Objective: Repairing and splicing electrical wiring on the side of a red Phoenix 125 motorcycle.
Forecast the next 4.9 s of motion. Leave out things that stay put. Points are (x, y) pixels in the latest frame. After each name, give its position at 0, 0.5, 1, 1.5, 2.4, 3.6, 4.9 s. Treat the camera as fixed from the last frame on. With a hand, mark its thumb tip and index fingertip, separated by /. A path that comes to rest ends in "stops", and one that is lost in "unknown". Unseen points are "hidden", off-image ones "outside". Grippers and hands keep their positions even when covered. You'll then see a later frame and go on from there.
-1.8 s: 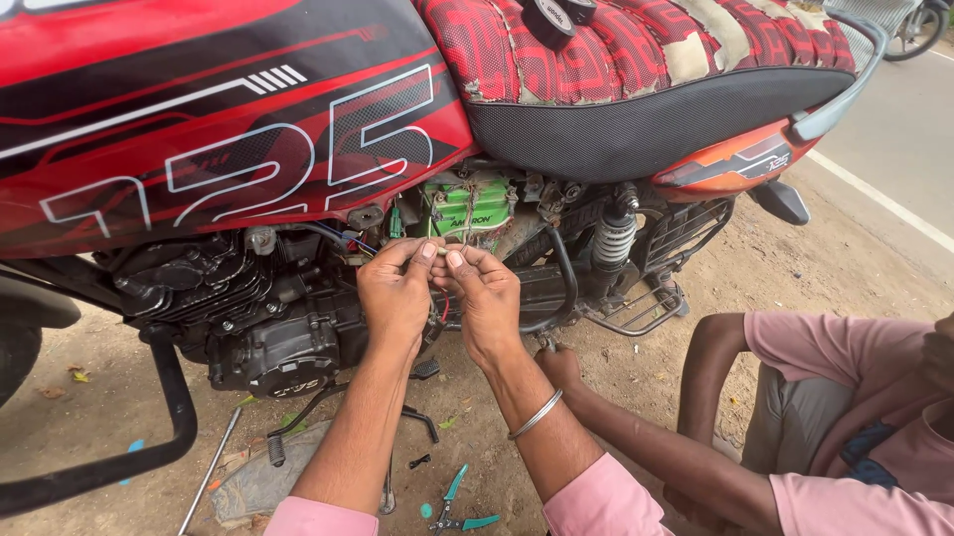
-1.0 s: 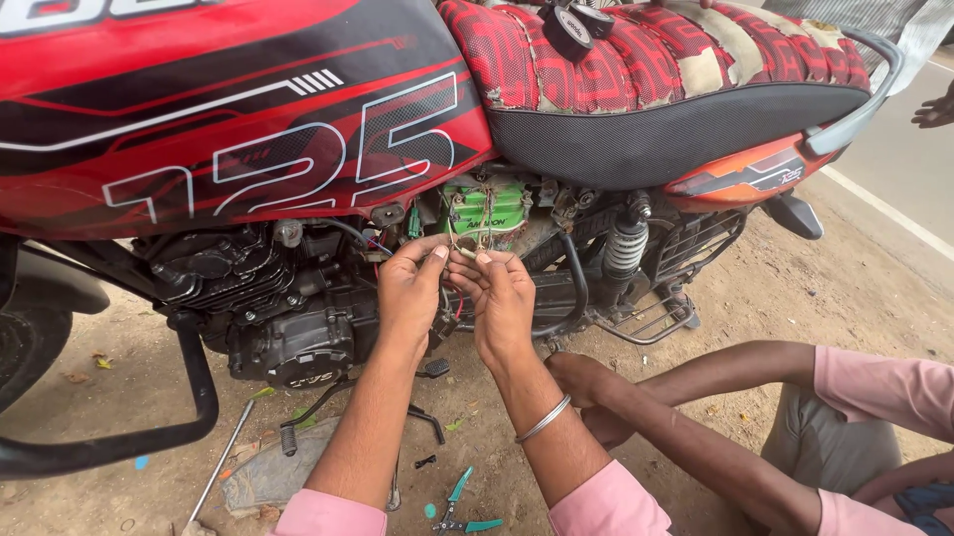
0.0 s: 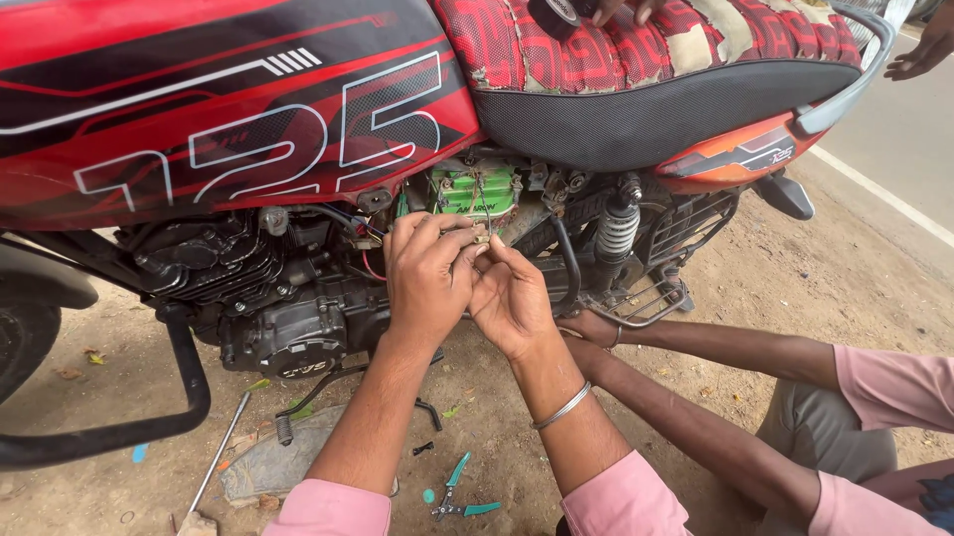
teal-handled wire stripper: (455, 496) (469, 479) (498, 406) (544, 293) (521, 223) (518, 222) (532, 211)
thin electrical wire: (477, 238) (495, 204) (511, 202) (510, 203) (499, 210) stops
left hand: (482, 251)/(479, 224) (500, 208)/(489, 197) (517, 204)/(506, 195) (509, 204)/(509, 196) (502, 213)/(509, 200) (497, 212)/(504, 207) (501, 218)/(504, 207)
right hand: (494, 239)/(473, 235) (500, 399)/(499, 401) (571, 353)/(578, 350) (541, 351)/(531, 305) (550, 256)/(535, 192) (558, 251)/(542, 185) (546, 250)/(540, 187)

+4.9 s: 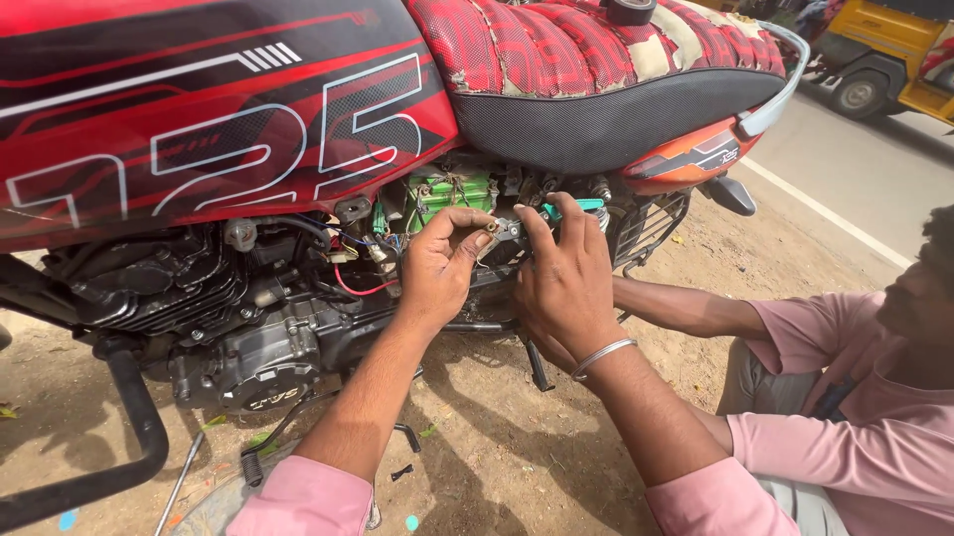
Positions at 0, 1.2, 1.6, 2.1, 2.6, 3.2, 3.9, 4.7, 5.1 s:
teal-handled wire stripper: (540, 222) (530, 231) (530, 230) (529, 235) (543, 239) (529, 232) (527, 230) (520, 238) (489, 383)
left hand: (488, 234)/(490, 223) (486, 236)/(482, 227) (484, 237)/(480, 229) (485, 237)/(483, 230) (480, 231)/(486, 225) (482, 236)/(476, 227) (483, 239)/(481, 228) (489, 240)/(487, 229) (465, 251)/(478, 229)
right hand: (533, 262)/(526, 202) (533, 257)/(515, 210) (526, 264)/(509, 209) (529, 264)/(519, 226) (551, 266)/(529, 206) (526, 269)/(514, 214) (533, 261)/(508, 214) (530, 275)/(524, 206) (495, 397)/(478, 365)

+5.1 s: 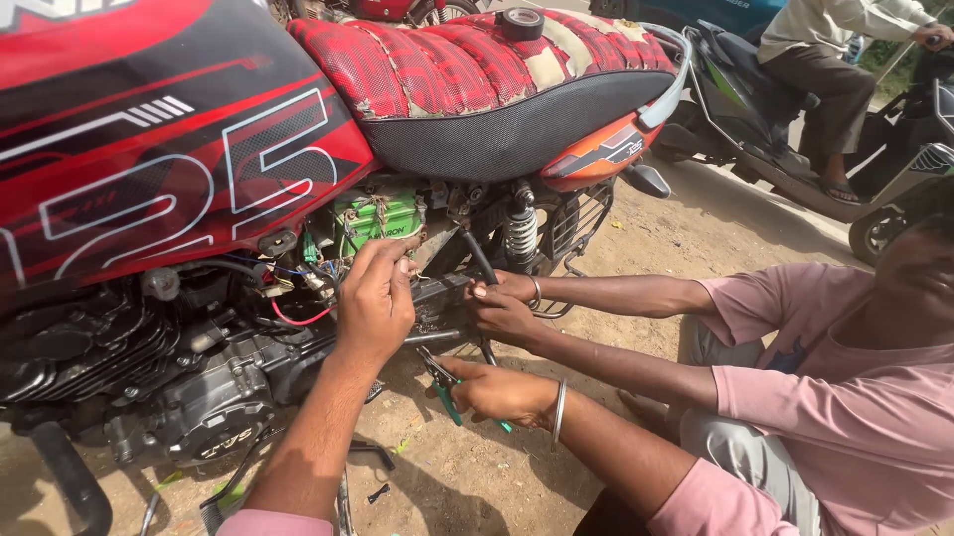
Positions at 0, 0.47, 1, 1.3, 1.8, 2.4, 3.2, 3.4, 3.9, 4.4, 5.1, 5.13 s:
teal-handled wire stripper: (449, 387) hidden hidden hidden outside stops
black electrical tape roll: (520, 24) (520, 24) (520, 24) (520, 24) (520, 24) (520, 24) (520, 24) (520, 24) (534, 29) (364, 288) (372, 285) (371, 284)
thin electrical wire: (413, 244) (372, 288) (366, 265) (380, 269) (380, 267) (380, 268) (377, 267) (368, 271) (360, 271) (353, 263) (363, 266) (361, 265)
left hand: (403, 260)/(414, 237) (357, 299)/(344, 275) (355, 280)/(348, 254) (362, 277)/(365, 264) (365, 274)/(364, 266) (365, 274)/(366, 268) (365, 272)/(367, 271) (367, 277)/(352, 263) (356, 274)/(350, 270) (336, 266)/(341, 260) (349, 267)/(349, 266) (349, 267)/(348, 266)
right hand: (452, 400)/(435, 370) (418, 280)/(409, 275) (398, 266)/(391, 259) (403, 274)/(400, 263) (402, 269)/(400, 259) (399, 268)/(393, 262) (397, 265)/(393, 260) (478, 217)/(475, 217) (530, 61)/(544, 47) (382, 297)/(388, 287) (381, 282)/(387, 271) (383, 281)/(387, 272)

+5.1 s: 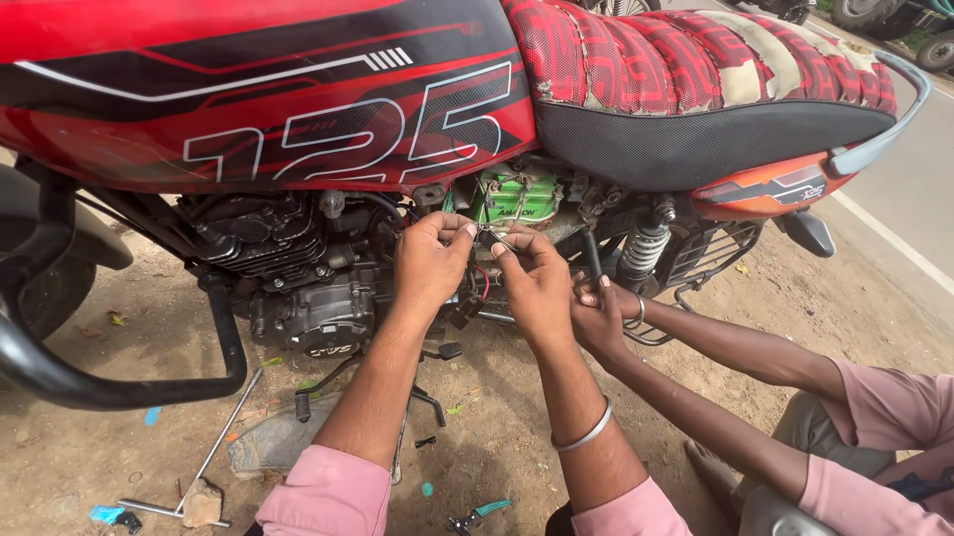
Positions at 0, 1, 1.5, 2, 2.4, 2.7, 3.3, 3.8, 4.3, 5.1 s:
black electrical tape roll: (499, 249) (499, 245) (499, 253) (500, 252) (494, 256) (496, 253) (502, 249) (515, 285) (513, 287) (502, 235)
left hand: (470, 228)/(469, 227) (480, 223)/(482, 231) (485, 225)/(481, 229) (489, 231)/(488, 229) (490, 231)/(487, 228) (495, 235)/(484, 231) (478, 233)/(474, 229) (478, 234)/(475, 228) (507, 261)/(512, 261) (475, 217)/(472, 226)
right hand: (497, 250)/(502, 242) (496, 257)/(499, 247) (492, 260)/(495, 265) (500, 249)/(501, 225) (510, 223)/(502, 220) (502, 214)/(494, 210) (493, 250)/(496, 254) (520, 260)/(519, 268) (518, 265)/(498, 271) (494, 229)/(493, 216)

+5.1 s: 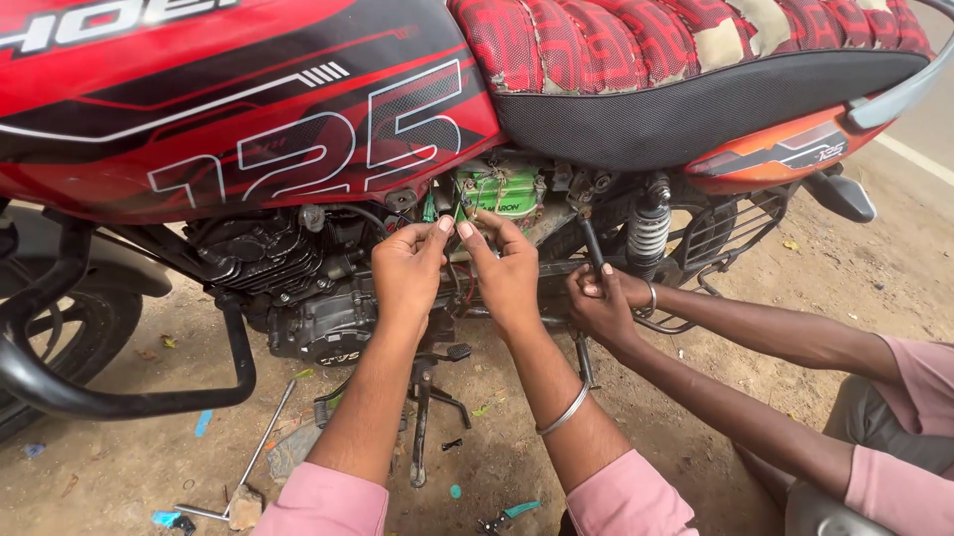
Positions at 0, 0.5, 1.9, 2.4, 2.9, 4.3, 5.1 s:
black electrical tape roll: (468, 238) (473, 265) (468, 264) (468, 264) (471, 270) (478, 268) (433, 262)
thin electrical wire: (455, 220) (445, 228) (442, 229) (444, 222) (447, 223) (434, 246) (412, 247)
left hand: (448, 222)/(449, 232) (440, 204)/(440, 229) (428, 215)/(429, 215) (442, 206)/(444, 197) (442, 207)/(453, 220) (416, 237)/(426, 242) (404, 253)/(399, 249)
right hand: (467, 233)/(468, 219) (464, 233)/(467, 231) (460, 233)/(459, 227) (462, 233)/(457, 227) (463, 237)/(457, 231) (458, 247)/(462, 243) (423, 262)/(421, 244)

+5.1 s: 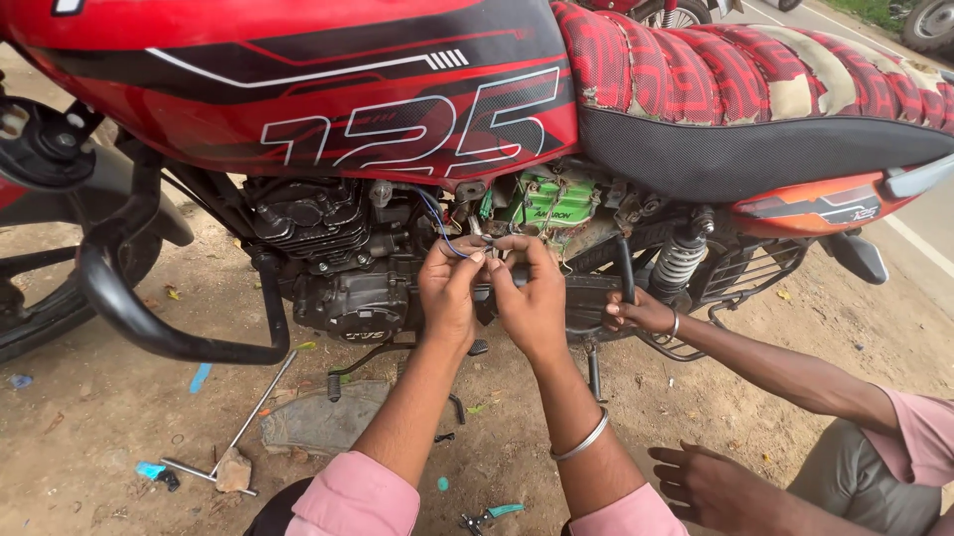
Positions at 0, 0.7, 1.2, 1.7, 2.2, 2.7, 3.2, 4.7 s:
black electrical tape roll: (507, 268) (493, 330) (469, 293) (478, 276) (472, 257) (485, 277) (496, 246) (489, 235)
thin electrical wire: (484, 249) (496, 269) (477, 266) (485, 256) (475, 245) (494, 250) (476, 255) (507, 250)
left hand: (476, 254)/(472, 249) (487, 309)/(490, 284) (458, 269)/(455, 269) (473, 256)/(470, 246) (472, 251)/(463, 239) (480, 258)/(479, 251) (471, 266)/(469, 260) (478, 256)/(481, 260)
right hand: (497, 266)/(498, 248) (486, 335)/(533, 296) (474, 294)/(464, 284) (481, 270)/(470, 263) (475, 253)/(464, 243) (508, 261)/(494, 265) (526, 254)/(516, 248) (521, 263)/(530, 231)

